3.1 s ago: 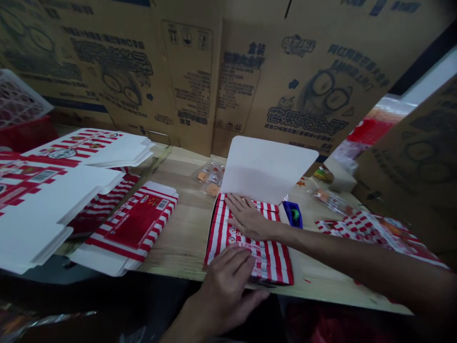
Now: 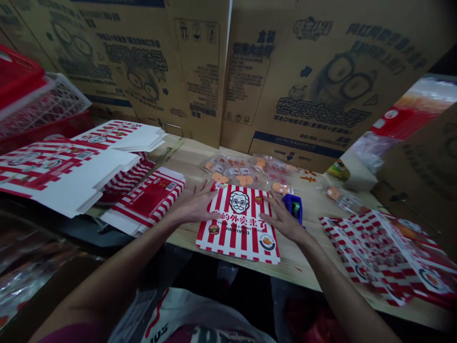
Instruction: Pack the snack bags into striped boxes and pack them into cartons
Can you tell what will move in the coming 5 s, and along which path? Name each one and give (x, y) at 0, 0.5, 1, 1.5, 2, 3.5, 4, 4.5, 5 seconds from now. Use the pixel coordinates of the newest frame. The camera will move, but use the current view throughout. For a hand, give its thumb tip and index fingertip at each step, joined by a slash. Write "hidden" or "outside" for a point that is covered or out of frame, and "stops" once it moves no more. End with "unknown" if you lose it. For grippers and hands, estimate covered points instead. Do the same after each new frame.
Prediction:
large red-and-white striped box with a face logo: (239, 223) (238, 220) (239, 218) (238, 219) (239, 221) (239, 217) (238, 216) stops
right hand: (262, 214)/(259, 198) (244, 263)/(243, 220) (243, 256)/(242, 222) (247, 250)/(243, 226) (257, 245)/(243, 228) (259, 254)/(278, 228) (261, 252)/(275, 228) (260, 256)/(257, 242) (263, 248)/(260, 235)

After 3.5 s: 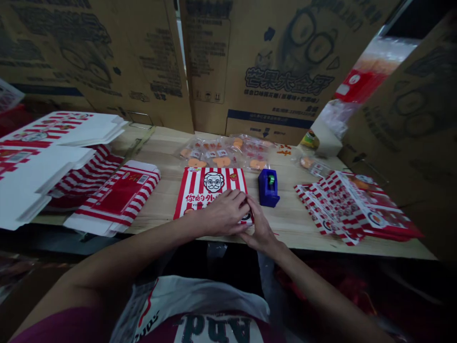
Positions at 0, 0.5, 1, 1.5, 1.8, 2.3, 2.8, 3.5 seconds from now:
left hand: (247, 225)/(244, 207) (239, 228)/(247, 213) (203, 228)/(212, 216) (203, 222)/(211, 213) (208, 219)/(211, 212) (209, 211)/(211, 204) (207, 212)/(211, 204) (206, 214)/(211, 205)
right hand: (236, 228)/(249, 200) (238, 226)/(246, 201) (238, 230)/(232, 217) (238, 221)/(233, 210) (251, 213)/(250, 203) (273, 190)/(271, 195) (275, 206)/(273, 209) (213, 223)/(218, 225)

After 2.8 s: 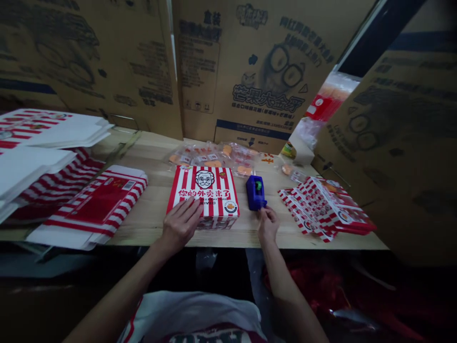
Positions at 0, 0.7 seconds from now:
right hand: (263, 208)/(261, 212) (207, 226)/(212, 228)

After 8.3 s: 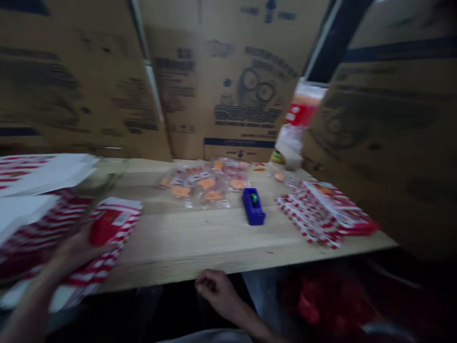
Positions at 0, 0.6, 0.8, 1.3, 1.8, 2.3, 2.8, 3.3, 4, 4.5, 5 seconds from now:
small red box with striped edges: (96, 240) (177, 238) (186, 248) (199, 243) (201, 285) (204, 293) (205, 300) (209, 303) (211, 302) (207, 295) (174, 281)
left hand: (114, 241)/(97, 222) (174, 252)/(155, 218) (174, 242)/(169, 240) (183, 261)/(187, 261) (188, 257)/(184, 237) (188, 256)/(188, 253) (190, 269)/(193, 265) (194, 266)/(197, 267) (194, 274)/(199, 270) (192, 261)/(193, 253) (181, 232)/(180, 233)
right hand: (199, 288)/(195, 290) (184, 236)/(183, 229) (200, 232)/(199, 229) (211, 225)/(211, 221) (218, 249)/(219, 233) (220, 253)/(217, 242) (218, 262)/(220, 260) (222, 258)/(222, 260) (230, 261)/(228, 253) (258, 207)/(258, 211) unknown

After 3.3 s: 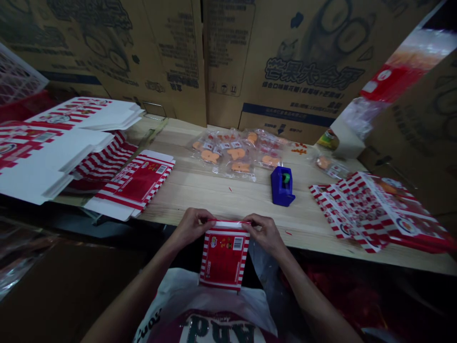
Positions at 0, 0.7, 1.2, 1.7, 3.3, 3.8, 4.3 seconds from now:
small red box with striped edges: (225, 255) (226, 255) (224, 249) (199, 229) (206, 209) (207, 210) (200, 207)
clear snack bag with orange pieces: hidden hidden hidden hidden (216, 142) (213, 148) (252, 210)
left hand: (216, 223)/(218, 225) (214, 229)/(219, 228) (214, 218)/(216, 213) (210, 190)/(207, 191) (180, 204)/(175, 199) (201, 234)/(221, 198) (206, 224)/(211, 192)
right hand: (242, 225)/(242, 226) (250, 229)/(249, 222) (291, 187)/(288, 192) unknown

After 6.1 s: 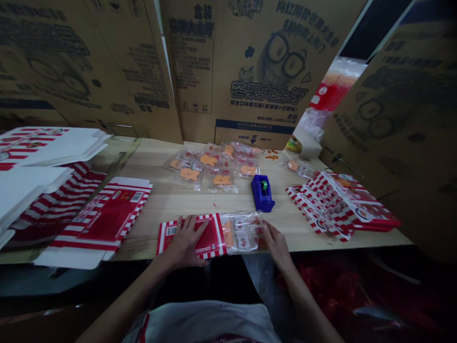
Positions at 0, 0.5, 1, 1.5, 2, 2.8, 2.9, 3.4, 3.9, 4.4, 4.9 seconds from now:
small red box with striped edges: (193, 237) (190, 230) (217, 271) (216, 290) (214, 283) (214, 287) (213, 287) (214, 295) (215, 294) stops
left hand: (203, 263)/(207, 221) (206, 242)/(192, 209) (205, 251)/(196, 224) (207, 255)/(199, 254) (200, 247)/(198, 233) (203, 246)/(196, 247) (202, 246)/(195, 239) (202, 253)/(203, 254) (205, 248)/(203, 252) (203, 254)/(206, 258) (210, 254)/(212, 255)
right hand: (263, 224)/(258, 222) (227, 234)/(236, 228) (235, 239)/(238, 225) (231, 246)/(232, 253) (231, 241)/(231, 233) (227, 242)/(233, 233) (226, 242)/(227, 233) (223, 251)/(225, 249) (225, 246)/(228, 248) (229, 253)/(226, 256) (270, 196)/(271, 199)

